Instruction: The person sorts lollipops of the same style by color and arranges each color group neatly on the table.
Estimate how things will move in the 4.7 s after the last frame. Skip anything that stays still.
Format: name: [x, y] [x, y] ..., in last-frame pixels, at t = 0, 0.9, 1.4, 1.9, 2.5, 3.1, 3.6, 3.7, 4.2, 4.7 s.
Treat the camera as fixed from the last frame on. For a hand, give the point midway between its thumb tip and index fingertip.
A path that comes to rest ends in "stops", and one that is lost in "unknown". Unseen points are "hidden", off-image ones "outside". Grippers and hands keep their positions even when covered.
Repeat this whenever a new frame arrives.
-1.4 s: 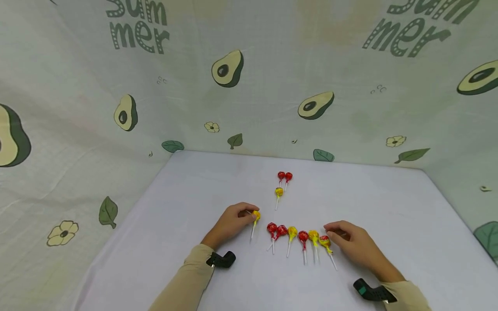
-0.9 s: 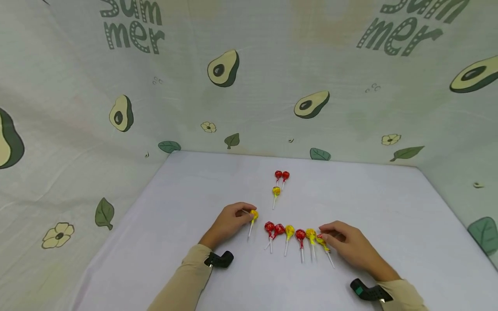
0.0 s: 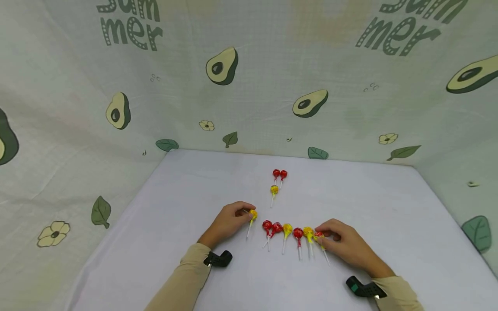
yellow lollipop: [253, 217] [257, 201] [260, 195] [262, 192] [266, 189] stops
left hand: [255, 215] [258, 199] [262, 193] [263, 190] [267, 187] [268, 187] [265, 186] [264, 187] [263, 206] [268, 223]

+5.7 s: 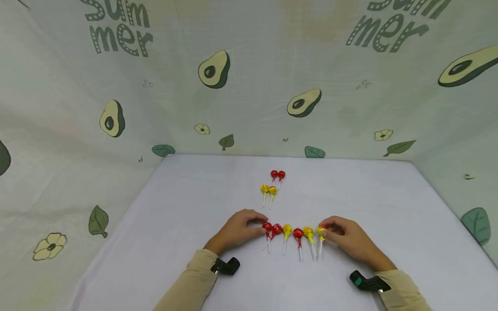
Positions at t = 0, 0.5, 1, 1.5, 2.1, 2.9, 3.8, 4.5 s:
yellow lollipop with red patch: [321, 233] [322, 231] [322, 230] [322, 229] [322, 227] [315, 210] [300, 197] [287, 194]
right hand: [323, 233] [325, 230] [325, 229] [325, 228] [326, 226] [318, 208] [302, 196] [289, 192]

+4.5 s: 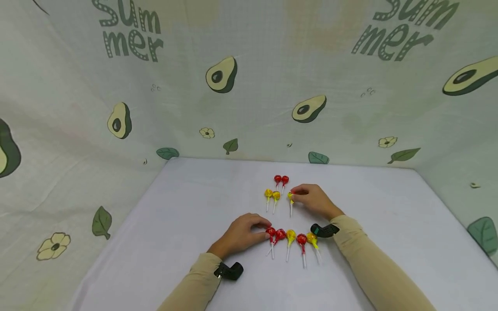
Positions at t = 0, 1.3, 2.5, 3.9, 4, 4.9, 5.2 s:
red lollipop: [271, 233] [270, 233] [270, 232] [269, 232] [269, 231] [265, 219] [263, 209]
left hand: [272, 234] [272, 233] [272, 233] [272, 233] [271, 233] [266, 220] [264, 209]
right hand: [293, 197] [286, 195] [306, 204] [319, 236] [319, 238] [313, 240] [314, 240]

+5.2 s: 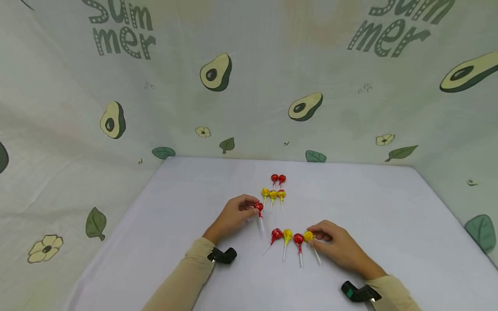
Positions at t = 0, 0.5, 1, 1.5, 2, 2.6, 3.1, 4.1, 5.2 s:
red lollipop: [259, 209] [256, 193] [258, 181] [260, 175] [262, 173] [266, 175] stops
left hand: [260, 209] [257, 192] [258, 179] [261, 172] [263, 170] [267, 173] [270, 176] [265, 173] [262, 178]

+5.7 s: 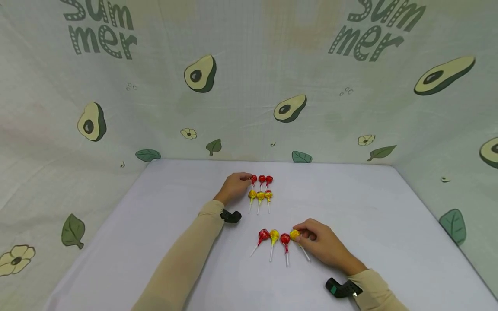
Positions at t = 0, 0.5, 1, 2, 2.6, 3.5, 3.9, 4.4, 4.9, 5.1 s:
left hand: [252, 179] [248, 180] [248, 187] [259, 223] [265, 233] [265, 236] stops

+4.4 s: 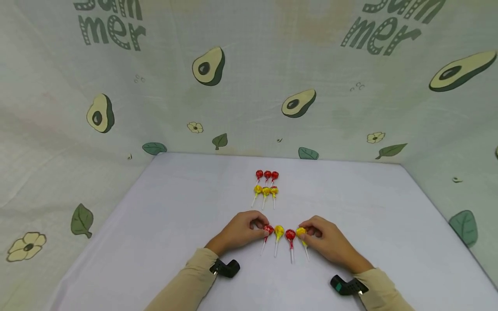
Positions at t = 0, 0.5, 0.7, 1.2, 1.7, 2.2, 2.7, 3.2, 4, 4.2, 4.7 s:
yellow lollipop: [300, 233] [301, 233] [301, 233] [302, 232] [303, 232] [303, 227] [298, 208] [293, 197] [285, 189] stops
right hand: [302, 235] [303, 235] [303, 235] [304, 233] [304, 232] [304, 229] [301, 208] [296, 195] [288, 189] stops

